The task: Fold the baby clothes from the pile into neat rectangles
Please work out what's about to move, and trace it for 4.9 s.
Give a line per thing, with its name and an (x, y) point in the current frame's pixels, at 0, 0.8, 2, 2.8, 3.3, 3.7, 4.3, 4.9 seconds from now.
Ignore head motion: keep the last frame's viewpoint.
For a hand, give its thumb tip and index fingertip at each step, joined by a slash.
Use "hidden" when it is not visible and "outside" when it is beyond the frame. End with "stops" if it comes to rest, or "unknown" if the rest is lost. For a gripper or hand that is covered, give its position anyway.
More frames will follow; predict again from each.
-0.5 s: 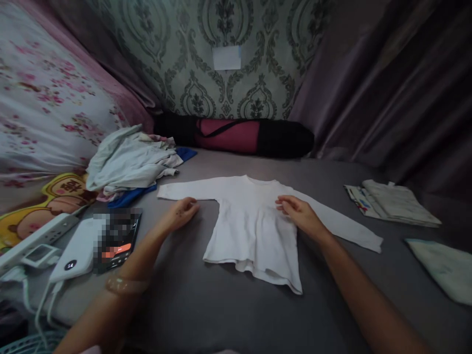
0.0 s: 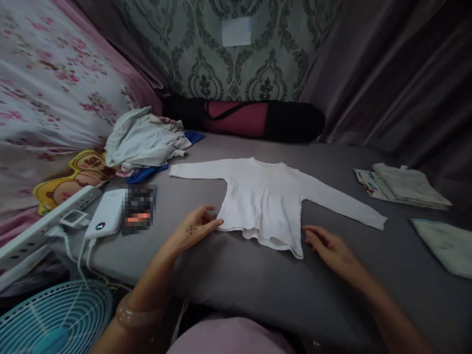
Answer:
left hand: (221, 220)/(217, 210) (224, 223)/(225, 215) (208, 222)/(219, 219) (224, 225)/(235, 228) (232, 215)/(237, 215) (245, 230)/(254, 213) (216, 180)/(221, 176) (219, 178)/(225, 176)
right hand: (306, 233)/(301, 230) (305, 246)/(299, 241) (312, 254)/(303, 243) (302, 249)/(287, 249) (295, 224)/(287, 224) (276, 232)/(270, 212) (252, 203)/(246, 204) (227, 200)/(227, 185)

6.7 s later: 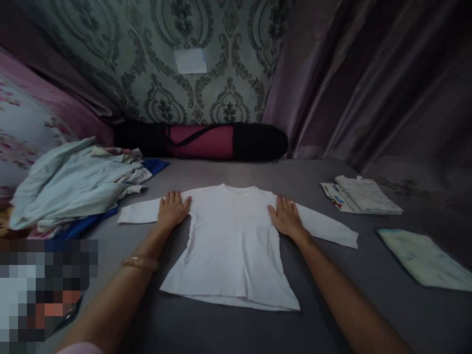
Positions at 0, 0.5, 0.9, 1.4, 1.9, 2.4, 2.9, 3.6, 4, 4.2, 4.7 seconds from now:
white long-sleeved baby shirt: (234, 236) (234, 236) (234, 236) (232, 244) (233, 245) (236, 243) (236, 243) (236, 243) (236, 243) (236, 243) (233, 234)
left hand: (191, 198)/(179, 192) (161, 208)/(148, 202) (159, 212)/(150, 204) (242, 310)/(245, 294) (235, 306)/(238, 309) (234, 323)/(249, 321) (229, 281)/(239, 269) (217, 279)/(223, 251) unknown
right hand: (269, 206)/(279, 196) (308, 218)/(316, 211) (328, 229)/(330, 220) (284, 287)/(297, 310) (287, 297)/(301, 316) (253, 274)/(252, 245) unknown

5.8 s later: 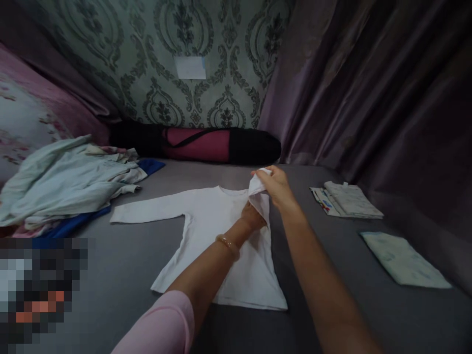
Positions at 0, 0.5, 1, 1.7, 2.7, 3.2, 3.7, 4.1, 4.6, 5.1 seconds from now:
white long-sleeved baby shirt: (221, 232) (228, 240) (228, 239) (228, 241) (229, 240) (229, 240) (226, 242) (226, 242) (221, 242) (221, 240)
left hand: (270, 216)/(272, 207) (239, 199)/(238, 196) (221, 194)/(220, 197) (214, 198)/(214, 188) (211, 199)/(214, 199) (209, 200)/(213, 197) (209, 199)/(212, 195) (150, 191)/(150, 194) (126, 210)/(119, 213) (125, 212)/(122, 212)
right hand: (257, 173)/(259, 172) (249, 174)/(250, 175) (265, 180)/(262, 183) (219, 211)/(220, 200) (254, 205)/(267, 197) (246, 203)/(256, 193) (222, 207)/(225, 196) (207, 210)/(211, 200) (199, 210)/(206, 198) (188, 201)/(196, 191)

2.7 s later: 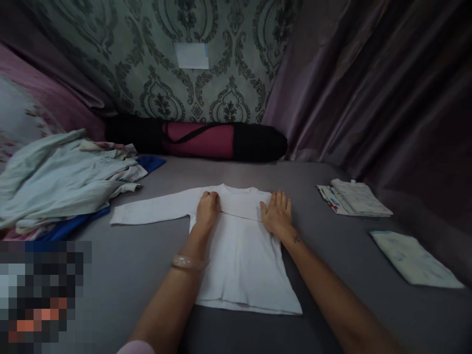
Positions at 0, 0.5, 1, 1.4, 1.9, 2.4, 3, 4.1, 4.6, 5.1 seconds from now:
white long-sleeved baby shirt: (237, 240) (237, 240) (234, 243) (234, 243) (228, 242) (228, 240) (217, 242) (236, 244) (238, 241) (238, 240)
left hand: (217, 197)/(219, 197) (215, 198)/(218, 195) (214, 197)/(217, 193) (152, 190)/(152, 192) (127, 209)/(119, 213) (126, 212)/(123, 212) (123, 171)/(127, 165) (208, 189)/(212, 182) (204, 205)/(209, 190) (207, 203)/(212, 193)
right hand: (262, 203)/(274, 194) (253, 201)/(263, 191) (229, 206)/(231, 194) (213, 209)/(216, 198) (205, 209)/(211, 197) (192, 200)/(200, 189) (189, 202)/(200, 190) (249, 193)/(246, 194) (256, 200)/(256, 199) (262, 203)/(267, 204)

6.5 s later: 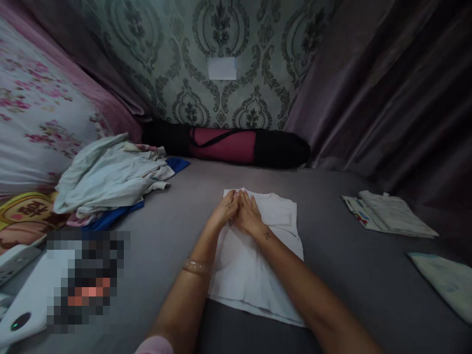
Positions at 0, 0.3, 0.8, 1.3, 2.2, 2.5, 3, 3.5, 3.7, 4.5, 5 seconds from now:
left hand: (238, 194)/(239, 192) (238, 200)/(236, 194) (236, 204)/(232, 195) (239, 204)/(232, 195) (232, 209)/(228, 202) unknown
right hand: (231, 211)/(236, 195) (232, 216)/(238, 198) (264, 217)/(273, 205) (286, 213)/(288, 212) (262, 220)/(267, 206) (238, 210)/(240, 197) (218, 205)/(222, 193) (259, 252)/(259, 230) (268, 291)/(262, 261) (317, 303)/(319, 315) (321, 299)/(301, 281)

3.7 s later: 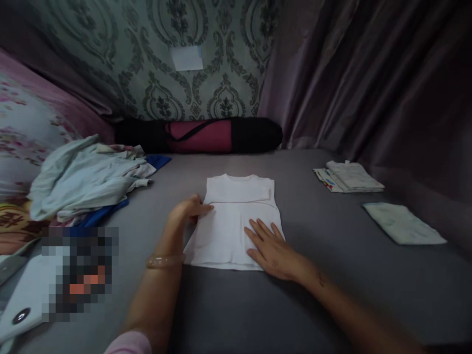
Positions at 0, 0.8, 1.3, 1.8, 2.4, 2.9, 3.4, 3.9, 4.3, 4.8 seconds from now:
white long-sleeved baby shirt: (237, 218) (240, 219) (240, 218) (240, 220) (243, 201) (241, 195) (242, 192) stops
right hand: (250, 251)/(245, 230) (290, 252)/(293, 260) (293, 248)/(278, 239) (292, 257)/(278, 251) (293, 203)/(287, 201) (283, 184)/(280, 184) (275, 180)/(276, 184) (273, 174)/(275, 179) (271, 178)/(274, 183) (278, 198)/(281, 207)

